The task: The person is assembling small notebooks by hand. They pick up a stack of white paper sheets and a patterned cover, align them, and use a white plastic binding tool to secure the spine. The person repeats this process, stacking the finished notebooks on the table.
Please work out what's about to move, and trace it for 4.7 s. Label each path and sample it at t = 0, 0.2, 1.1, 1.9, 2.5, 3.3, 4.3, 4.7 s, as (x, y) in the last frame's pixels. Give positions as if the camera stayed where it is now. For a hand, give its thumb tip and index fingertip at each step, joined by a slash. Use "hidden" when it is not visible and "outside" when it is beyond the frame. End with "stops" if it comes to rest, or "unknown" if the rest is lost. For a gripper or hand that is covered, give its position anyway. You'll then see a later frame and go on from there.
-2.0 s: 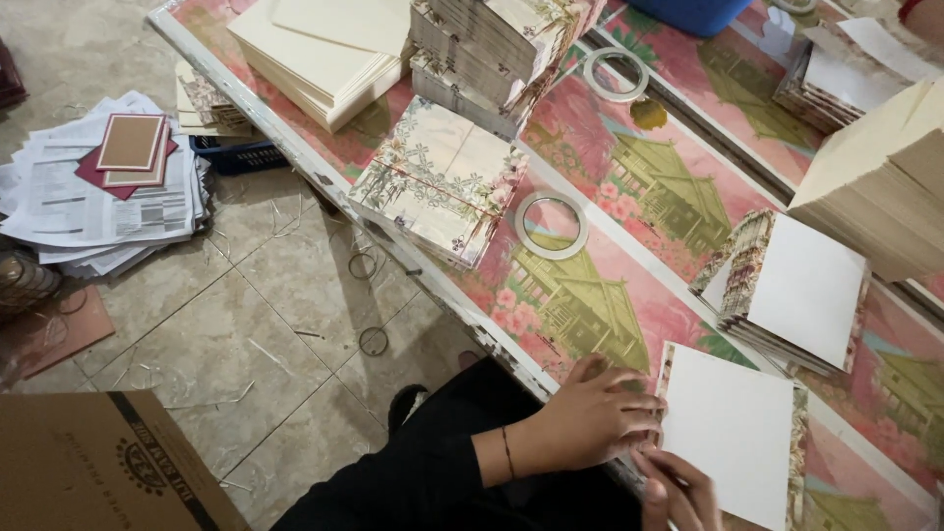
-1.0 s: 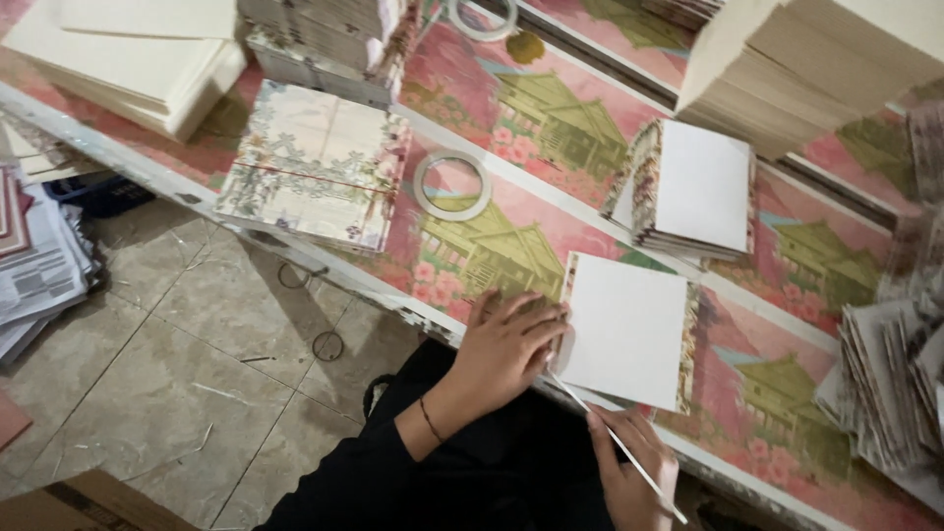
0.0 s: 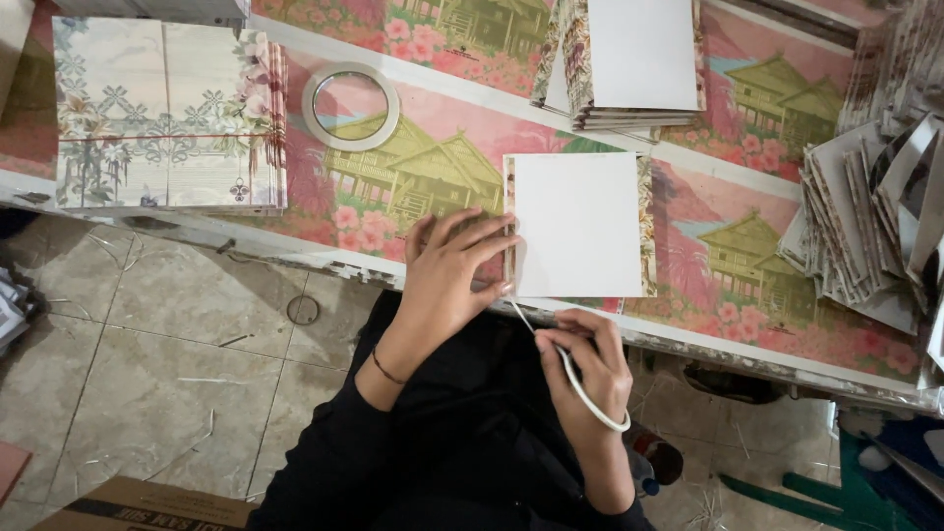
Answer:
white card with floral border: (578, 226) (577, 228) (575, 227) (578, 223) (572, 227) (601, 237) stops
thin white tape roll: (593, 391) (611, 365) (616, 324) (715, 326) (690, 329) (576, 346) (603, 338) (601, 341)
left hand: (510, 286)/(518, 239) (505, 291)/(515, 248) (512, 296)/(501, 290) (510, 297)/(504, 280) (511, 298)/(501, 278) (533, 285)/(530, 274) (528, 301)/(522, 294) (535, 305)/(527, 298)
right hand: (542, 336)/(542, 330) (560, 310)/(564, 314) (550, 290)/(563, 291) (653, 289)/(665, 285) (642, 294)/(651, 293) (531, 309)/(539, 299) (554, 305)/(564, 303) (554, 304)/(564, 304)

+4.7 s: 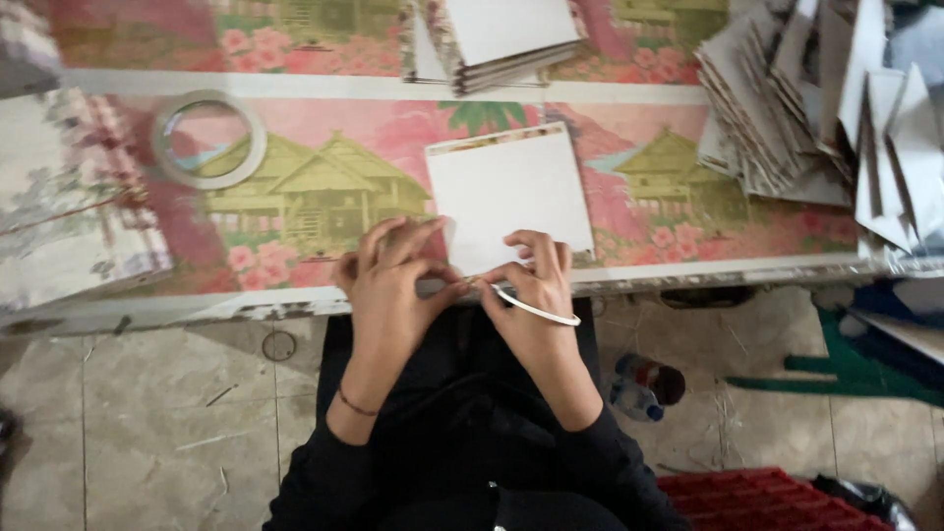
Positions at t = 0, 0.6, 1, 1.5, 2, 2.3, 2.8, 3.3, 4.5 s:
white card with floral border: (510, 204) (513, 207) (510, 203) (510, 196) (517, 192) (509, 201) (511, 204) (531, 218) (697, 144)
thin white tape roll: (535, 307) (660, 283) (641, 277) (649, 287) (713, 325) (876, 312) outside (891, 230) (877, 163)
bunch of floral-bordered cards: (814, 125) (814, 125) (814, 125) (814, 125) (814, 125) (814, 125) (772, 141) (742, 147) (695, 129)
left hand: (464, 289)/(453, 285) (467, 292)/(449, 285) (478, 289)/(465, 274) (583, 266)/(576, 229) (585, 261)/(583, 241) (553, 229)/(551, 200) (527, 178)/(496, 87) (525, 167)/(495, 169) (702, 95)/(651, 8)
right hand: (480, 283)/(489, 281) (597, 258)/(610, 252) (590, 264)/(601, 257) (604, 265)/(611, 255) (664, 278)/(664, 276) (837, 251)/(854, 242) outside (849, 161)/(893, 175) (837, 96)/(844, 112)

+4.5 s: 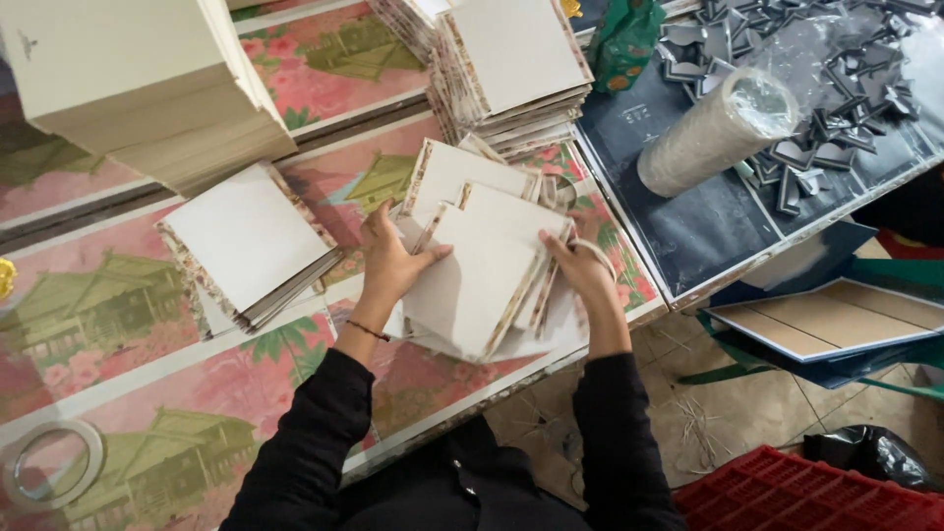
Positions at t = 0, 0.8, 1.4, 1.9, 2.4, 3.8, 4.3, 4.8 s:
thin white tape roll: (593, 258) (513, 395) (382, 411) (383, 386) (479, 199) (369, 440) (393, 463) (404, 383)
bunch of floral-bordered cards: (490, 243) (332, 386) (274, 448) (273, 438) (279, 381) (278, 349) (288, 367) (300, 372)
black scissors: hidden (448, 380) (284, 415) (316, 315) (344, 227) (252, 212) hidden hidden
left hand: (451, 250)/(388, 199) (194, 439)/(190, 312) (113, 472)/(105, 434) (94, 471)/(112, 446) (171, 473)/(101, 463) (204, 440)/(131, 423) (215, 445)/(154, 420) (211, 482)/(172, 434)
right hand: (531, 231)/(565, 218) (426, 418)/(532, 345) (337, 462)/(344, 350) (307, 418)/(300, 390) (429, 177)/(447, 159) (308, 416)/(363, 347) (336, 445)/(402, 392) (327, 436)/(333, 375)

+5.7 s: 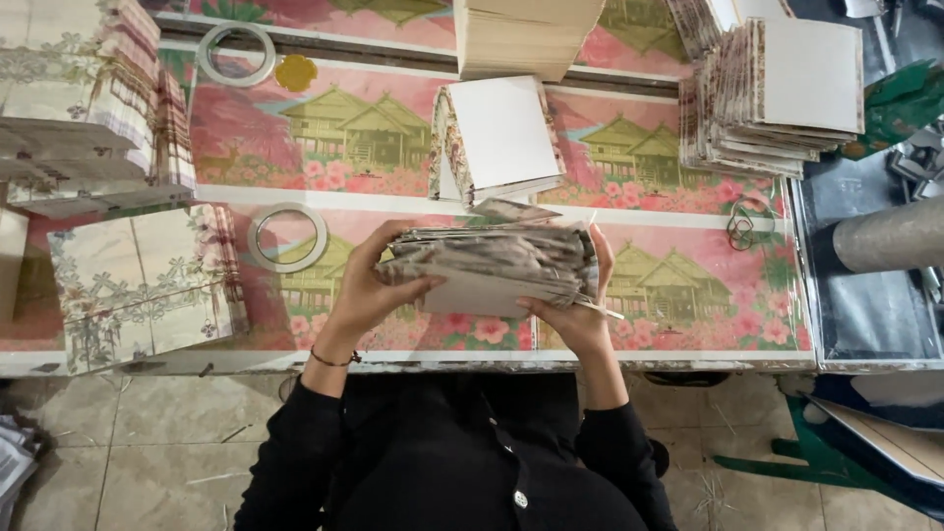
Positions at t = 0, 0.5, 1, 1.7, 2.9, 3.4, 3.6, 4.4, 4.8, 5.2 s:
thin white tape roll: (596, 308) (594, 346) (581, 389) (591, 393) (602, 302) (614, 340) (600, 335) (598, 317) (593, 317) (585, 330)
bunch of floral-bordered cards: (490, 265) (498, 260) (493, 264) (503, 267) (501, 263) (497, 294) (481, 289) (495, 255) (489, 272) (481, 277)
left hand: (445, 288)/(424, 226) (452, 263)/(421, 230) (456, 265)/(420, 233) (454, 266)/(420, 232) (463, 296)/(453, 237) (454, 319)/(447, 273) (428, 305)/(415, 228) (464, 269)/(423, 206) (460, 294)/(426, 215) (447, 317)/(420, 238)
right hand: (519, 299)/(601, 224) (526, 306)/(633, 275) (515, 333)/(618, 327) (513, 352)/(589, 337) (527, 312)/(629, 223) (525, 321)/(609, 266) (522, 345)/(589, 268) (539, 277)/(599, 238) (523, 294)/(597, 240) (524, 317)/(604, 252)

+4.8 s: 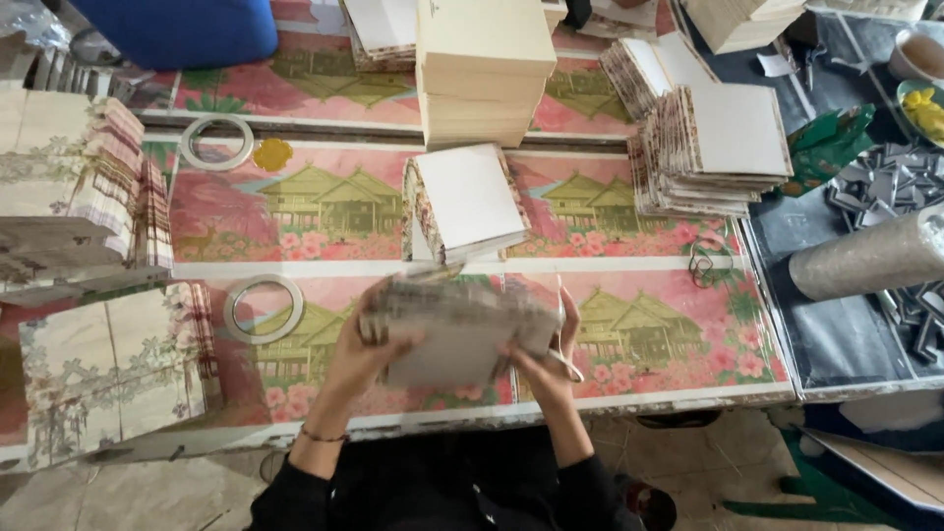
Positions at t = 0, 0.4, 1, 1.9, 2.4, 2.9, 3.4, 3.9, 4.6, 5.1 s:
thin white tape roll: (565, 364) (560, 378) (535, 429) (551, 405) (552, 416) (552, 413) (542, 366) (528, 384) (540, 401) (557, 394)
bunch of floral-bordered cards: (460, 327) (453, 333) (437, 333) (455, 347) (445, 325) (462, 337) (455, 330) (446, 320) (444, 343) (469, 357)
left hand: (433, 352)/(396, 278) (421, 375)/(391, 300) (416, 383)/(393, 299) (426, 385)/(401, 294) (433, 353)/(409, 305) (428, 370)/(411, 316) (435, 359)/(398, 272) (442, 326)/(355, 266) (347, 370)/(367, 271) (438, 394)/(409, 325)
right hand: (496, 347)/(562, 289) (499, 369)/(570, 299) (433, 399)/(449, 325) (535, 394)/(584, 310) (448, 402)/(463, 332) (493, 421)/(578, 338) (475, 371)/(521, 299) (469, 363)/(530, 311) (481, 394)/(540, 341) (493, 377)/(566, 328)

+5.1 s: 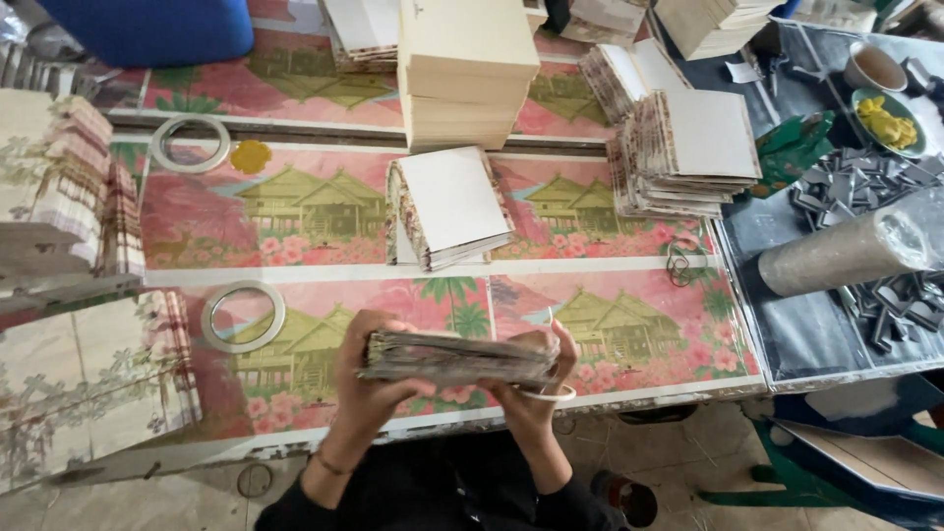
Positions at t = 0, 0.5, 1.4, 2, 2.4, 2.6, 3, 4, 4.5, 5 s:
thin white tape roll: (547, 392) (533, 386) (513, 379) (683, 350) (690, 351) (687, 348) (682, 345) (636, 364) (522, 403) (511, 402)
bunch of floral-bordered cards: (460, 358) (456, 323) (436, 338) (505, 300) (578, 192) (570, 176) (576, 169) (574, 184) stops
white card with floral border: (451, 198) (451, 198) (451, 198) (451, 198) (451, 198) (451, 198) (451, 198) (446, 238) (445, 316) (445, 316)
left hand: (430, 396)/(399, 328) (434, 368)/(400, 306) (419, 370)/(412, 350) (509, 327)/(468, 298) (577, 195)/(532, 189) (569, 184)/(526, 182) (574, 183)/(535, 181) (438, 295)/(441, 276) (469, 397)/(463, 371) (439, 392)/(428, 387)
right hand: (483, 377)/(555, 327) (481, 357)/(530, 326) (456, 374)/(477, 342) (645, 308)/(649, 304) (651, 301)/(658, 300) (648, 301)/(655, 300) (633, 301)/(643, 296) (587, 304)/(591, 300) (465, 379)/(461, 380) (445, 382)/(451, 377)

